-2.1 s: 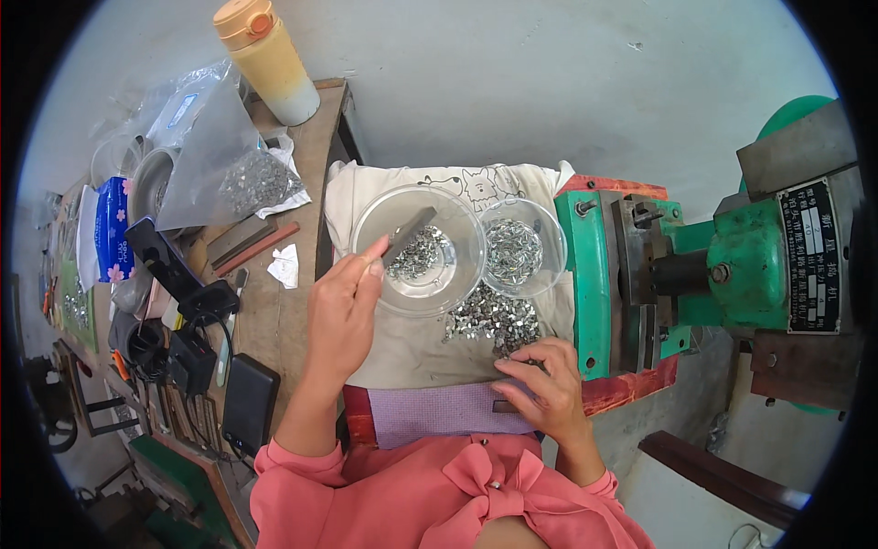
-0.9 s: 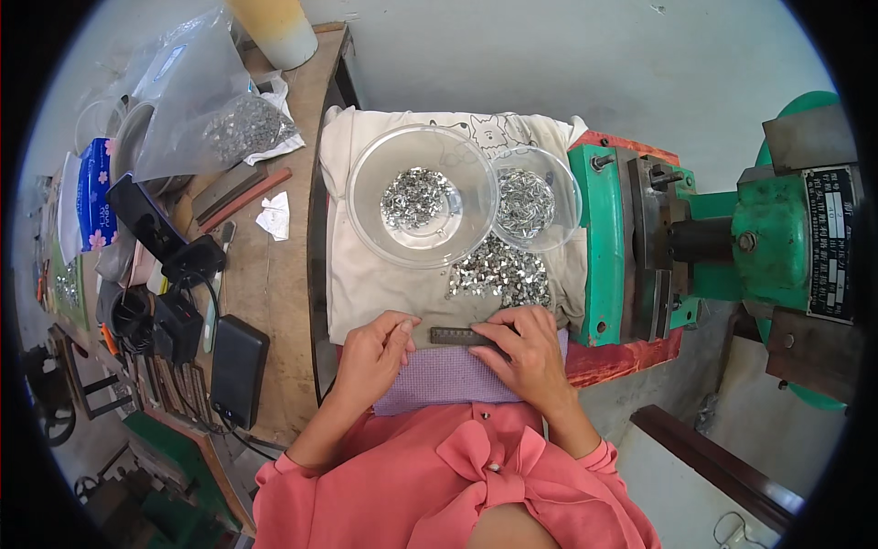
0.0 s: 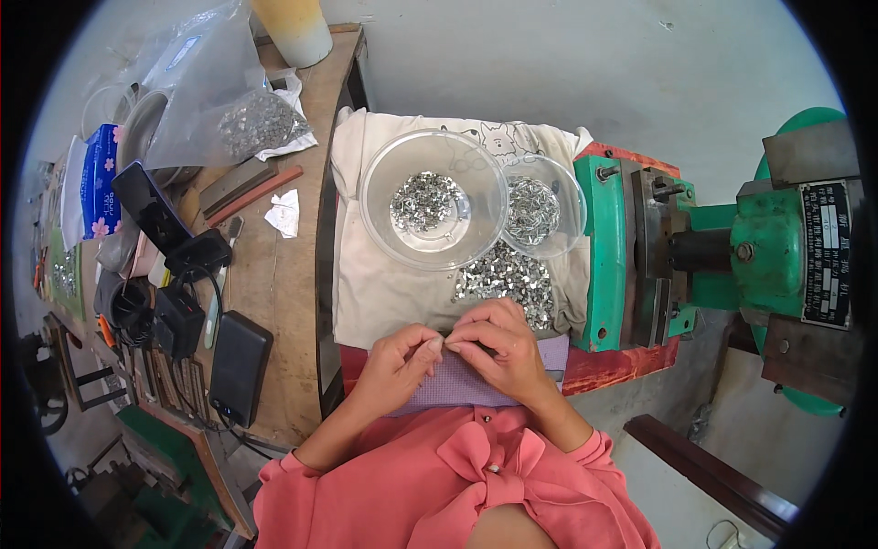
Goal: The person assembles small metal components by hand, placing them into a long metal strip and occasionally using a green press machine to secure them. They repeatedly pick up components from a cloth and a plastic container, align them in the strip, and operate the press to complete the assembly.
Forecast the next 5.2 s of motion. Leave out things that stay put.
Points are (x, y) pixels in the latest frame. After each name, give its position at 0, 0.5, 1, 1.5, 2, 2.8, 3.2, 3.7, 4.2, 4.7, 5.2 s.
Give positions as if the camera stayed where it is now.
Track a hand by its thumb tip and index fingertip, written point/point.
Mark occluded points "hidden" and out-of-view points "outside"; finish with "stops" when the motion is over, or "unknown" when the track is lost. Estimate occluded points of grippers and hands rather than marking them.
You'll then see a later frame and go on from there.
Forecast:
left hand: (436, 340)/(440, 349) (444, 336)/(452, 353) (454, 347)/(454, 344) (455, 349)/(452, 343) (455, 348)/(452, 337) (450, 338)/(448, 334) (446, 329)/(452, 346) (445, 327)/(452, 345) (444, 331)/(440, 335) (453, 333)/(444, 335) (465, 334)/(455, 335)
right hand: (455, 349)/(455, 340) (461, 351)/(465, 344) (464, 346)/(469, 339) (466, 345)/(472, 339) (467, 342)/(474, 336) (464, 331)/(470, 325) (472, 322)/(472, 318) (467, 326)/(468, 319) (461, 327)/(462, 320) (462, 332)/(464, 326) (473, 328)/(478, 323)

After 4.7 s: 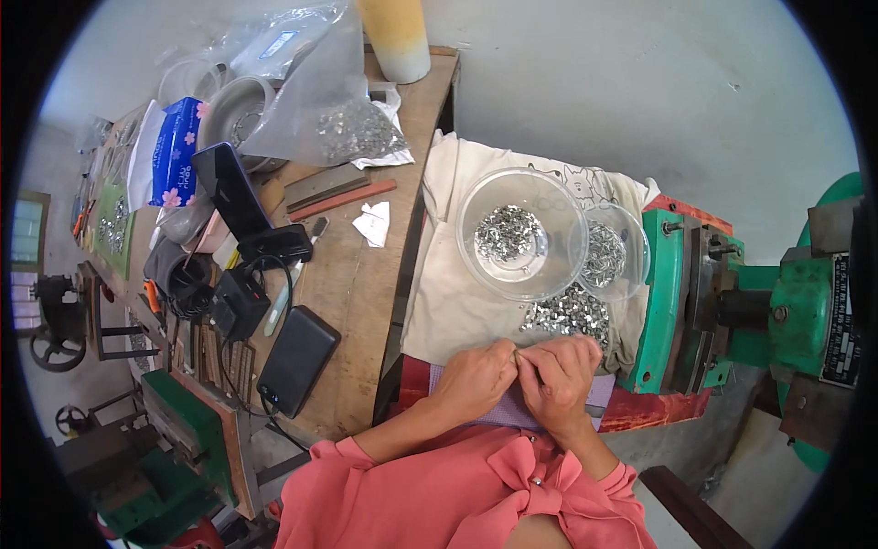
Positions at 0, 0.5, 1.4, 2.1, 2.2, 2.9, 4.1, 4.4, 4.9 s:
left hand: (513, 359)/(503, 359) (525, 362)/(514, 361) (523, 367)/(518, 362) (365, 251)/(376, 252) (338, 239)/(347, 243) (284, 128)/(281, 119) (273, 133)/(280, 108) (282, 243)/(284, 229) (484, 372)/(489, 365)
right hand: (522, 359)/(527, 354) (533, 356)/(538, 353) (535, 363)/(541, 361) (556, 362)/(557, 357) (556, 363)/(557, 358) (557, 370)/(559, 366) (564, 370)/(566, 364) (542, 345)/(544, 337) (524, 340)/(525, 336)

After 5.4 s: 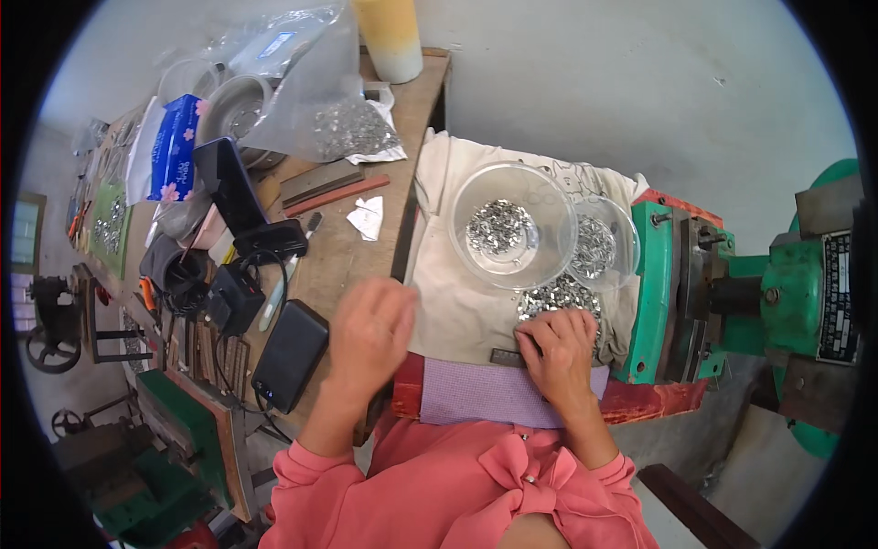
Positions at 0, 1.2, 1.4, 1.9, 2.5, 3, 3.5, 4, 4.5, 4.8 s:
left hand: (402, 302)/(405, 291) (263, 144)/(251, 136) (264, 145)/(252, 136) (257, 150)/(243, 114) (320, 296)/(324, 288) (490, 343)/(497, 330) (498, 342)/(502, 329) (490, 344)/(491, 334) (483, 346)/(489, 334) (478, 345)/(486, 334)
right hand: (524, 335)/(526, 331) (526, 335)/(525, 329) (525, 335)/(525, 329) (521, 336)/(523, 331) (535, 340)/(538, 330) (522, 339)/(528, 333) (514, 369)/(518, 364) (532, 336)/(536, 327) stops

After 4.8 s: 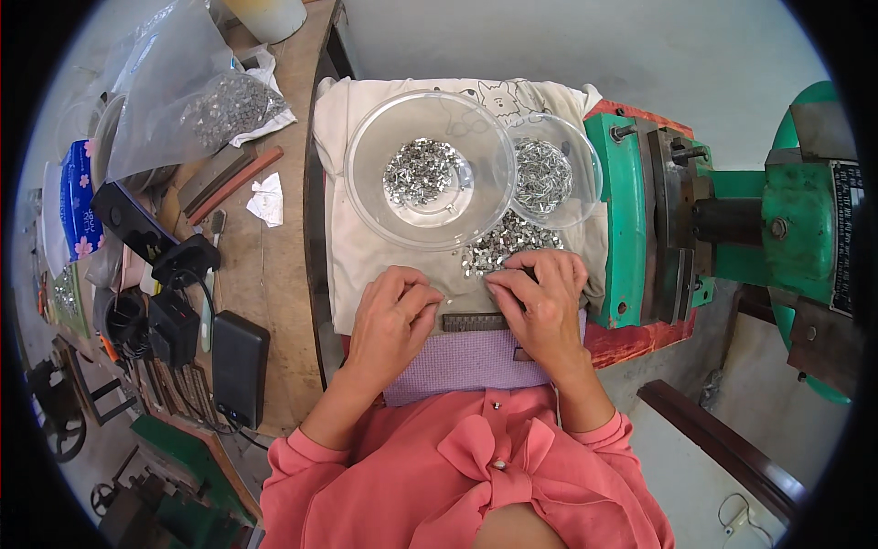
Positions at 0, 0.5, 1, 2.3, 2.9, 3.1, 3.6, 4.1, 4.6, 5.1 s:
long dark slotted metal strip: (476, 321) (476, 321) (476, 321) (468, 323) (463, 338) (461, 338) (479, 336) (480, 337) (469, 337) (477, 338)
left hand: (429, 310)/(434, 298) (439, 310)/(445, 297) (446, 306)/(448, 297) (448, 339)/(449, 314) (446, 355)/(447, 333) (450, 354)/(448, 334) (451, 348)/(449, 338) (447, 335)/(444, 322) (462, 283)/(460, 270) (450, 294)/(453, 283)
right hand: (496, 287)/(497, 279) (480, 287)/(485, 281) (480, 335)/(484, 329) (477, 295)/(477, 285) (483, 332)/(484, 323) (480, 342)/(480, 333) (480, 282)/(481, 274) (480, 280)/(485, 272) (489, 344)/(490, 338) (498, 296)/(497, 286)

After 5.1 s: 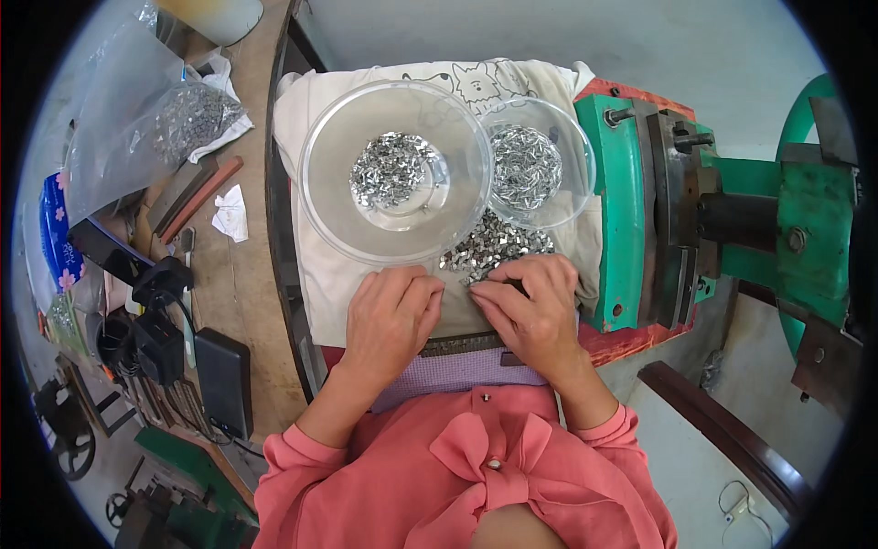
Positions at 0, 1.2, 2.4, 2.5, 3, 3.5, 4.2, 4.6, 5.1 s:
long dark slotted metal strip: (461, 344) (457, 343) (465, 340) (464, 340) (465, 338) (470, 339) (480, 337) (471, 340) (463, 340)
left hand: (432, 297)/(434, 286) (434, 299)/(432, 290) (438, 352)/(437, 346) (443, 350)/(441, 343) (450, 348)/(445, 338) (452, 350)/(447, 340) (467, 346)/(463, 339) (443, 331)/(440, 320) (401, 331)/(398, 323)
right hand: (483, 298)/(482, 289) (461, 360)/(460, 350) (474, 301)/(475, 293) (473, 303)/(474, 296) (484, 346)/(484, 339) (479, 303)/(484, 298) (491, 319)/(495, 311) (482, 289)/(484, 283) (483, 291)/(487, 286)

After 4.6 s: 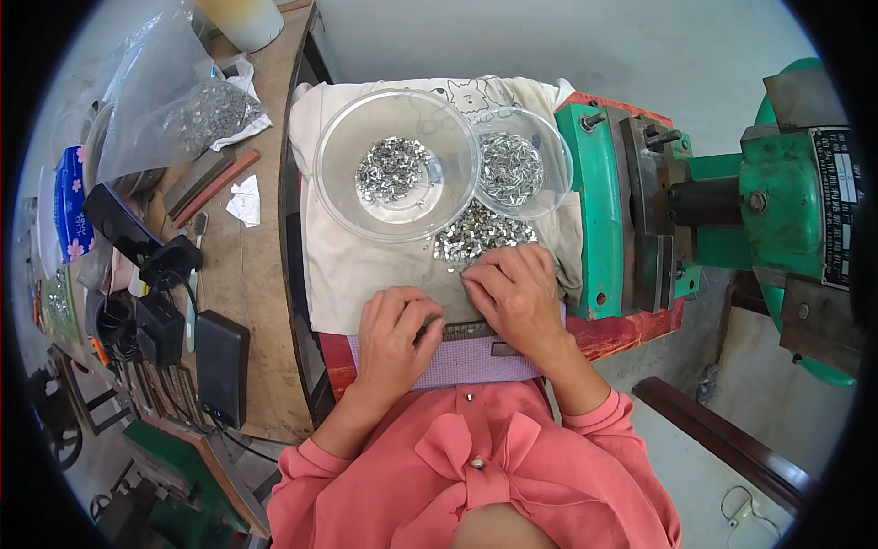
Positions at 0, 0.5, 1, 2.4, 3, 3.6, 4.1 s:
long dark slotted metal strip: (462, 331) (455, 331) (464, 331) (477, 329) stops
left hand: (436, 324)/(433, 312) (396, 323)/(394, 314) (435, 345)/(431, 331) (466, 338)/(465, 328) (468, 337)/(465, 328) stops
right hand: (473, 282)/(475, 276) (474, 285)/(477, 279) (485, 286)/(489, 280) (494, 332)/(497, 323) (480, 288)/(481, 280) (475, 280)/(479, 271) (500, 332)/(503, 323)

